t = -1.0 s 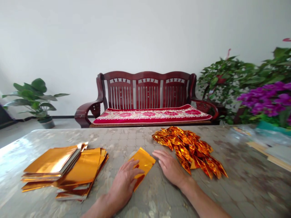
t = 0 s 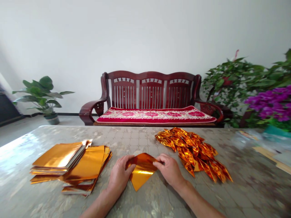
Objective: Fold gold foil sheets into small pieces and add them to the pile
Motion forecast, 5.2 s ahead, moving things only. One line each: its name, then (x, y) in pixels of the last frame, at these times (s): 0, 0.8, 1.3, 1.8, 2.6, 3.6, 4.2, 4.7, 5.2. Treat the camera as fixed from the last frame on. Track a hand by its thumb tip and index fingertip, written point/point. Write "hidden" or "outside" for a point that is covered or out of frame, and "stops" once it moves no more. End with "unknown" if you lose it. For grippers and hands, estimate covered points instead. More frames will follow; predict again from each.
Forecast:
gold foil sheet with white backing: (144, 169) (143, 166) (145, 162) stops
left hand: (132, 164)/(134, 159) (130, 170)/(138, 159) (139, 172)/(138, 178) (138, 170)/(134, 174) (137, 171)/(135, 176) (136, 171)/(133, 177) (136, 172)/(133, 176) (134, 172)/(133, 169) (142, 181)/(149, 178)
right hand: (156, 161)/(155, 166) (154, 170)/(153, 175) (154, 173)/(152, 174) (156, 169)/(157, 173) stops

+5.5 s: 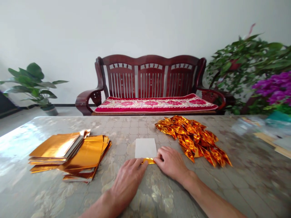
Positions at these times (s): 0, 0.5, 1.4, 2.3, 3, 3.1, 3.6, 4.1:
gold foil sheet with white backing: (146, 151) (145, 151) (145, 151) (144, 141) (148, 150) (148, 150) stops
left hand: (142, 171)/(149, 165) (144, 172)/(149, 165) (138, 165)/(139, 166) (140, 150)/(138, 153) (142, 160)/(145, 154) (144, 160)/(146, 155) (143, 160)/(145, 159) (140, 161)/(139, 164)
right hand: (157, 157)/(161, 160) (150, 156)/(153, 152) (152, 160)/(155, 160) (148, 161)/(146, 152) (154, 156)/(148, 156) (154, 156)/(148, 156) (150, 159)/(147, 158) (151, 160)/(151, 161)

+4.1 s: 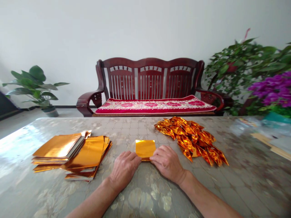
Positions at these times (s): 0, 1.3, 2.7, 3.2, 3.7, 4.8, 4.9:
left hand: (140, 161)/(138, 164) (137, 157)/(134, 161) (138, 158)/(133, 161) (142, 166)/(146, 165) (134, 173)/(141, 162) (138, 157)/(138, 161) (139, 155)/(137, 159)
right hand: (151, 159)/(151, 160) (154, 157)/(157, 160) (153, 156)/(158, 160) (150, 158)/(148, 157) (154, 160)/(153, 163) (158, 152)/(157, 156) (157, 150)/(156, 153)

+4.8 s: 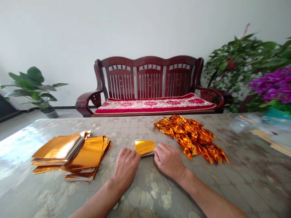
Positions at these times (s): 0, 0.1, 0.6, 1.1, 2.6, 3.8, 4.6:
left hand: (138, 157)/(137, 160) (138, 154)/(137, 158) (135, 151)/(136, 153) (145, 159)/(148, 156) (137, 157)/(141, 154) (139, 158)/(136, 162) (139, 157)/(135, 162)
right hand: (158, 151)/(157, 155) (157, 149)/(155, 152) (158, 149)/(157, 144) (146, 158)/(145, 150) (156, 153)/(154, 156) (153, 157)/(153, 160) (154, 157)/(156, 159)

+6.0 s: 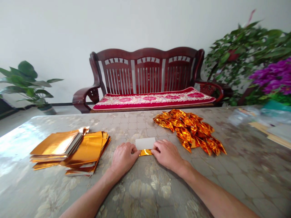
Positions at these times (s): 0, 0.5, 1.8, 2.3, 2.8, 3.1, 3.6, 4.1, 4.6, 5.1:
left hand: (139, 151)/(134, 155) (139, 151)/(134, 156) (137, 163)/(143, 159) (134, 164)/(142, 155) (134, 157)/(143, 151) (132, 153)/(141, 147) (139, 159)/(150, 153) (141, 159)/(142, 161) (140, 159)/(142, 156) (144, 164)/(143, 159)
right hand: (154, 150)/(156, 152) (153, 150)/(156, 152) (155, 152)/(157, 157) (165, 146)/(164, 151) (160, 151)/(153, 154) (161, 149)/(151, 150) (153, 155)/(149, 157) (149, 155)/(144, 156) (150, 159)/(150, 156) (154, 156)/(151, 158)

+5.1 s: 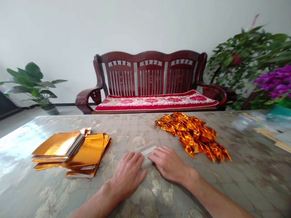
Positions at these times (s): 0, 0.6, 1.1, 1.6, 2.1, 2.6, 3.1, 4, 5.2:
left hand: (145, 168)/(145, 163) (141, 161)/(145, 159) (141, 156)/(142, 158) (141, 155)/(140, 158) (140, 154)/(139, 157) (139, 155)/(137, 156) (138, 154)/(136, 155) (142, 161)/(146, 158) (144, 168)/(149, 156)
right hand: (155, 160)/(152, 162) (155, 162)/(150, 151) (156, 151)/(155, 154) (157, 149)/(157, 154) (155, 150)/(156, 154) (155, 150)/(156, 154) (155, 150)/(157, 154) (156, 150)/(157, 154) (153, 157)/(151, 159)

